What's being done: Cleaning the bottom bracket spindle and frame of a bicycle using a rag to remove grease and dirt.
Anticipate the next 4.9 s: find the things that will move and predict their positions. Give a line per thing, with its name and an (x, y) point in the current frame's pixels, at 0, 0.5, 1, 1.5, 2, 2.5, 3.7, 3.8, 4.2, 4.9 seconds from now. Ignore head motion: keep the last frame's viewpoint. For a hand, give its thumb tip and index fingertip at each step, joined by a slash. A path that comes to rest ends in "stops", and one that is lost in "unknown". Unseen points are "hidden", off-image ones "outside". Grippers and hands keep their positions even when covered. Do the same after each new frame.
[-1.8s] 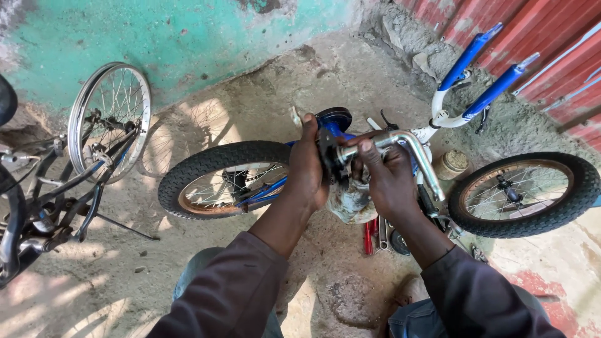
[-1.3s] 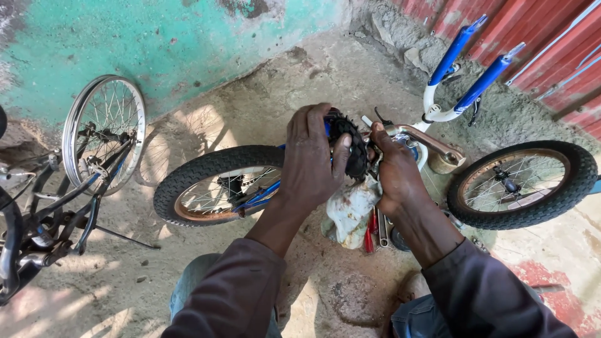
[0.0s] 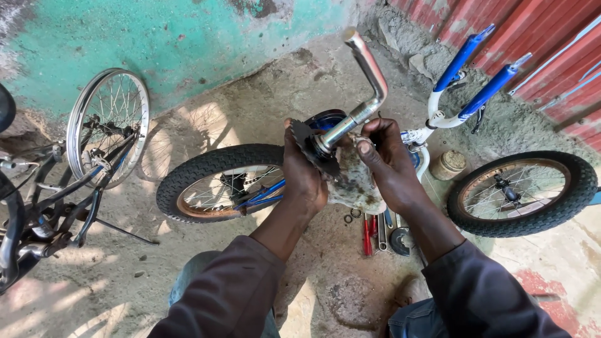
chrome one-piece crank with black chainring: (333, 134) (344, 143) (332, 137) (333, 136) (332, 137) (324, 125) (304, 111) (304, 111) (304, 111) (346, 140)
grease-stained white rag: (355, 180) (354, 171) (377, 166) (370, 183) (364, 160) (345, 174) (342, 163) (341, 168) (336, 172) (356, 192)
left hand: (285, 127)/(318, 130) (295, 126)/(330, 137) (282, 120)/(316, 134) (293, 118)/(322, 144) (291, 116)/(318, 141) (268, 104)/(305, 125) (252, 104)/(279, 108) (253, 104)/(277, 109) (249, 109)/(282, 112) (294, 112)/(335, 123)
right hand: (362, 144)/(366, 129) (357, 143)/(369, 133) (381, 130)/(386, 127) (392, 123)/(388, 121) (377, 132)/(372, 129) (362, 173)/(364, 159) (376, 170)/(380, 138) (362, 180)/(366, 138) (364, 164)/(362, 157) (344, 168)/(340, 160)

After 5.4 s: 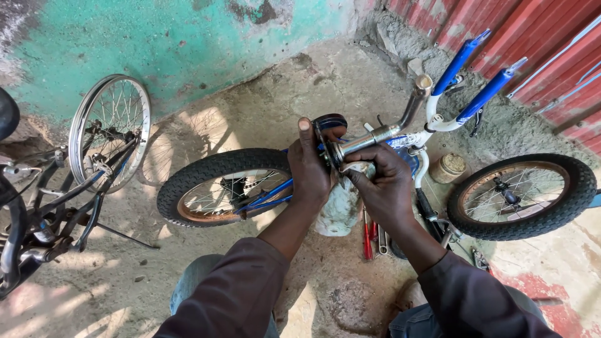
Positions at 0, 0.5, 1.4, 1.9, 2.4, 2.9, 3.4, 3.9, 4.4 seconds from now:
chrome one-piece crank with black chainring: (349, 146) (338, 140) (354, 149) (351, 144) (356, 150) (344, 146) (350, 158) (361, 161) (353, 164)
grease-stained white rag: (340, 203) (341, 203) (337, 210) (366, 195) (361, 200) (343, 207) (363, 197) (375, 206) (367, 198)
left hand: (300, 123)/(338, 137) (291, 119)/(322, 132) (312, 121)/(342, 138) (308, 116)/(333, 123) (297, 126)/(344, 134) (284, 126)/(326, 134) (308, 128)/(342, 127) (325, 141)/(354, 136) (304, 131)/(343, 136)
right hand: (345, 169)/(349, 161) (341, 172)/(333, 163) (350, 178)/(340, 170) (405, 157)/(384, 166) (383, 161)/(387, 156) (342, 177)/(344, 165) (372, 163)/(368, 153) (372, 159)/(367, 153) (366, 164)/(355, 150)

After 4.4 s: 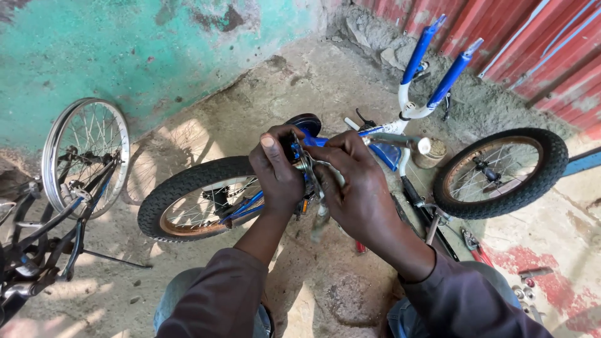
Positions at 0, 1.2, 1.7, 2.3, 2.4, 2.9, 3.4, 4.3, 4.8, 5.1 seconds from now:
chrome one-piece crank with black chainring: (312, 163) (305, 149) (307, 150) (305, 144) (306, 142) (292, 141) (290, 139) (295, 140) (301, 158) (300, 162)
grease-stained white rag: (324, 195) (303, 205) (310, 216) (309, 201) (310, 190) (332, 179) (342, 162) (333, 169) (321, 168) (321, 178)
left hand: (258, 137)/(300, 137) (244, 139)/(293, 146) (248, 136)/(295, 146) (256, 140)/(284, 139) (256, 140)/(282, 139) (249, 145)/(275, 142) (248, 143)/(272, 142) (251, 134)/(273, 150) (268, 138)/(292, 165) (266, 132)/(292, 165)
right hand: (319, 162)/(307, 150) (296, 170)/(287, 163) (300, 169)/(291, 165) (304, 167)/(294, 166) (311, 162)/(302, 160) (338, 143)/(344, 125) (352, 132)/(348, 134) (360, 137)/(351, 136) (312, 158)/(299, 157) (316, 158)/(304, 161)

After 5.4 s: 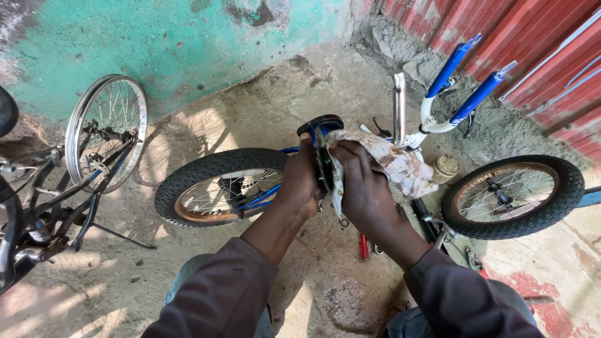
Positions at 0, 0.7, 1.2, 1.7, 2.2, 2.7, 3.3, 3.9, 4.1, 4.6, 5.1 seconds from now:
chrome one-piece crank with black chainring: (326, 161) (352, 170) (352, 175) (353, 170) (345, 158) (351, 157) (398, 141) (414, 160) (396, 163) (403, 162) (406, 166)
grease-stained white rag: (380, 160) (400, 182) (383, 172) (415, 167) (394, 168) (445, 147) (370, 164) (383, 162) (366, 169) (376, 170) (378, 152)
left hand: (306, 131)/(323, 155) (327, 133)/(339, 140) (335, 145)/(339, 147) (323, 137)/(337, 144) (303, 130)/(325, 149) (306, 130)/(331, 156) (328, 143)/(344, 162) (353, 162)/(364, 159) (348, 164)/(361, 164) (364, 183)/(367, 170) (363, 157)/(366, 146)
right hand: (349, 167)/(334, 151) (339, 177)/(346, 157) (337, 179)/(338, 165) (352, 170)/(353, 154) (383, 148)/(389, 131) (473, 133)/(450, 105) (417, 135)/(395, 126) (439, 152)/(421, 137) (424, 145)/(402, 140) (432, 143)/(423, 141) (427, 151)/(417, 135)

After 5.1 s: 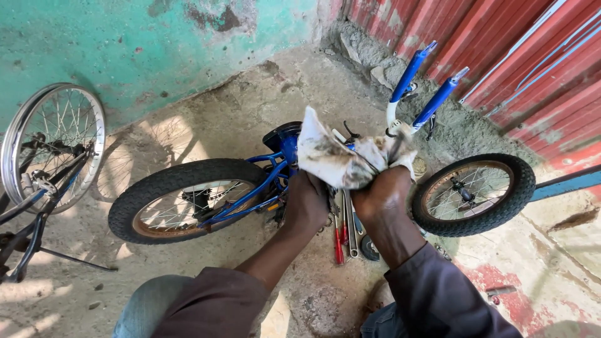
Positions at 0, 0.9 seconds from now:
chrome one-piece crank with black chainring: (371, 171) (323, 182)
grease-stained white rag: (343, 158) (383, 173)
left hand: (329, 163)/(332, 152) (306, 151)/(307, 184)
right hand: (390, 155)/(379, 140) (409, 134)/(410, 133)

